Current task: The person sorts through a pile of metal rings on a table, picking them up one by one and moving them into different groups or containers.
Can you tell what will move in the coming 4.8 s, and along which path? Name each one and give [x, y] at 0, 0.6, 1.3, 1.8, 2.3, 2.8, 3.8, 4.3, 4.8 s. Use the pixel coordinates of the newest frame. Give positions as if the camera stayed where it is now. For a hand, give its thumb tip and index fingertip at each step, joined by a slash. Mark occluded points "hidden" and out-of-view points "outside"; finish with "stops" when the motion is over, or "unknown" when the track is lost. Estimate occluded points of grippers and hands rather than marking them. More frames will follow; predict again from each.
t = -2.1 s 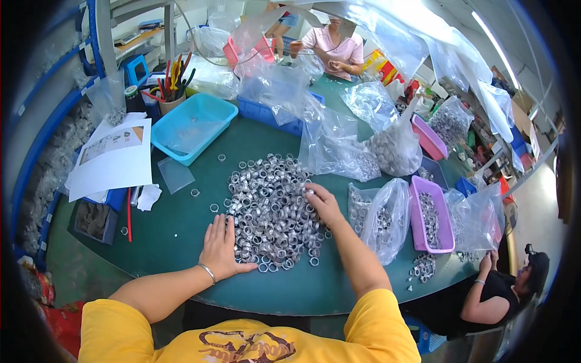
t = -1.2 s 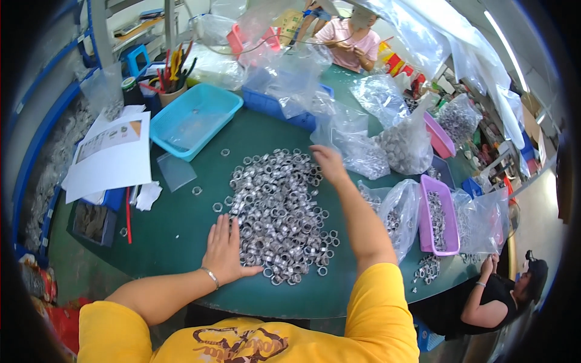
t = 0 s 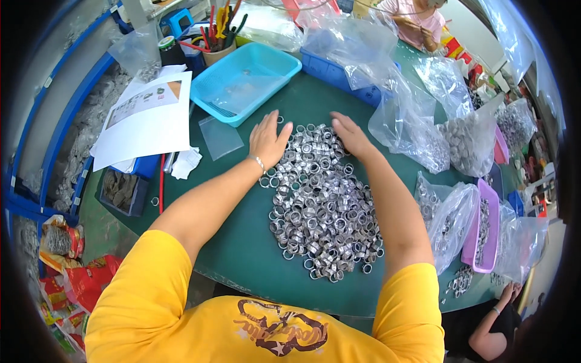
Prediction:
pile of metal rings: [320, 204] [314, 217] [320, 201] stops
handful of metal rings: hidden hidden hidden hidden hidden [384, 289] [326, 318] [325, 312] [326, 313]
left hand: [289, 126]/[274, 111] [322, 158]/[335, 159] [331, 273]/[350, 235] [348, 254]/[359, 237] [345, 301]/[349, 299] [345, 298]/[353, 305] [335, 307]/[340, 315] [330, 301]/[343, 306] [330, 301]/[341, 307]
right hand: [332, 123]/[330, 115] [324, 199]/[314, 189] [358, 274]/[368, 258] [382, 271]/[384, 265] [366, 273]/[368, 269] [384, 287]/[388, 281] [362, 294]/[369, 289] [356, 285]/[368, 278] [364, 276]/[375, 269]

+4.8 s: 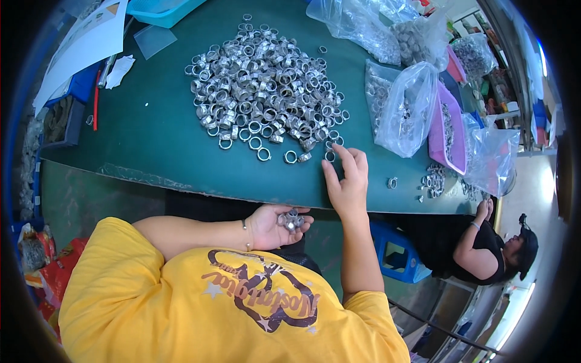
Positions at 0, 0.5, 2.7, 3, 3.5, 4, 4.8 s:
left hand: [293, 204]/[306, 210] [295, 202]/[312, 208] [289, 204]/[302, 213] [289, 204]/[303, 213] [292, 202]/[308, 210] [339, 183]/[356, 196] [316, 111]/[323, 112]
right hand: [325, 164]/[336, 152] [310, 186]/[316, 184] [330, 168]/[332, 153] [331, 162]/[329, 151] [313, 172]/[318, 157] [322, 214]/[323, 211] [336, 130]/[340, 125]

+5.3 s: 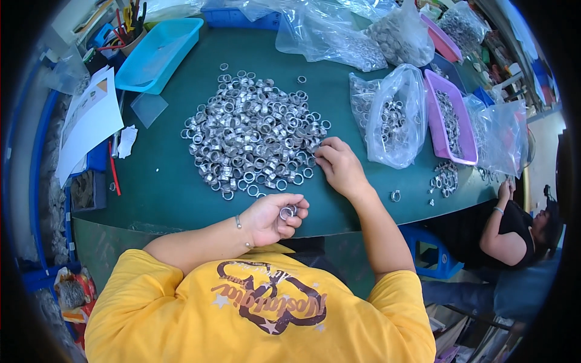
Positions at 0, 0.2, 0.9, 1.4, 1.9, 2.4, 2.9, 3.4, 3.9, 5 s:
handful of metal rings: [288, 212] [280, 212] [278, 216] [276, 217] [280, 214] [276, 216] [276, 225] [275, 226] [274, 230] [271, 233]
left hand: [296, 195]/[302, 205] [291, 195]/[298, 206] [289, 197]/[299, 206] [287, 197]/[295, 206] [283, 189]/[302, 200] [282, 192]/[302, 200] [284, 203]/[296, 214] [282, 204]/[293, 216] [278, 203]/[297, 215] [273, 207]/[293, 219]
right hand: [320, 158]/[321, 155] [328, 165]/[330, 162] [331, 161]/[328, 156] [312, 149]/[318, 147] [312, 180]/[313, 173] [313, 195]/[311, 186] [299, 191]/[297, 182] [298, 189]/[300, 180] [305, 196]/[295, 185] [288, 213]/[287, 198]

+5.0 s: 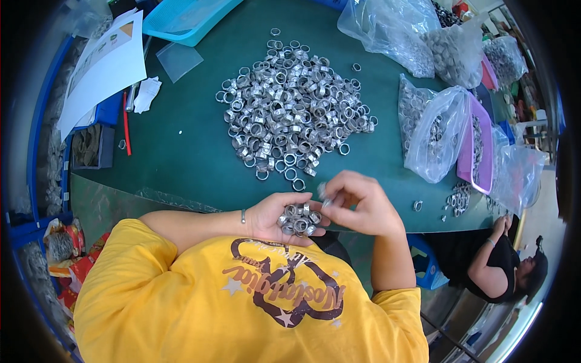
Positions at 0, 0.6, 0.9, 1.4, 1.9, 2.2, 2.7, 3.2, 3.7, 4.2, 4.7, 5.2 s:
handful of metal rings: [299, 221] [298, 222] [296, 221] [294, 212] [427, 157] hidden hidden hidden hidden hidden hidden hidden
left hand: [306, 194]/[324, 210] [304, 197]/[323, 213] [301, 193]/[323, 209] [294, 186]/[315, 197] [429, 128]/[441, 144] [452, 98]/[449, 100] [328, 113]/[335, 94] [307, 136]/[317, 121] [245, 117]/[241, 99] stops
right hand: [327, 206]/[329, 191] [329, 182]/[334, 176] [316, 209]/[322, 193] [332, 171]/[333, 161] [429, 153]/[437, 139] [456, 132]/[452, 127] [471, 138]/[482, 127] [366, 142]/[374, 131] [359, 142]/[367, 131] [444, 124]/[450, 122] [348, 155]/[352, 139] [388, 187]/[390, 178]

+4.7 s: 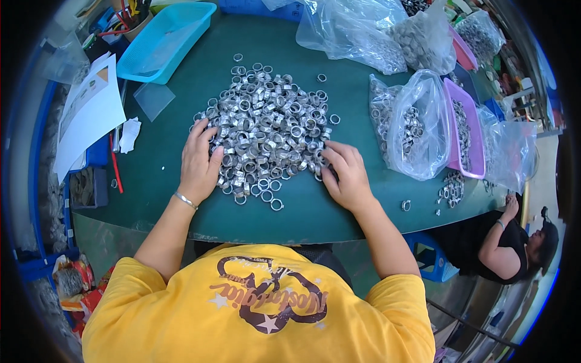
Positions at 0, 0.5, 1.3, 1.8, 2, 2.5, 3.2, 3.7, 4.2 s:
right hand: [324, 167]/[325, 151] [370, 192]/[370, 183] [335, 207]/[341, 197] [349, 184]/[357, 177] [410, 133]/[422, 131] [337, 182]/[344, 167] [334, 170]/[330, 163] [406, 126]/[406, 114] [336, 160]/[339, 140]

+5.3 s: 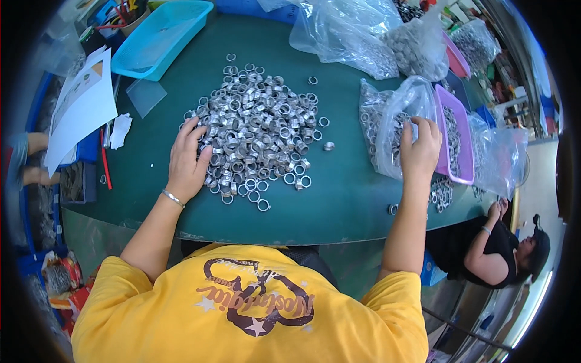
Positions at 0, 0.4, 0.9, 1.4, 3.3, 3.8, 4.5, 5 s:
handful of metal rings: hidden hidden hidden hidden [298, 260] [294, 252] [292, 247] [292, 247]
left hand: [209, 147]/[204, 128] [208, 148]/[203, 128] [208, 149]/[203, 128] [208, 148]/[203, 129] [310, 248]/[315, 255] [301, 238]/[307, 244] [293, 230]/[309, 232] [293, 231]/[308, 235]
right hand: [396, 127]/[404, 122] [332, 146]/[331, 141] [269, 191]/[258, 169] [301, 207]/[292, 187] [326, 197]/[330, 180] [328, 195]/[333, 190] [297, 248]/[298, 244] [319, 187]/[322, 180]

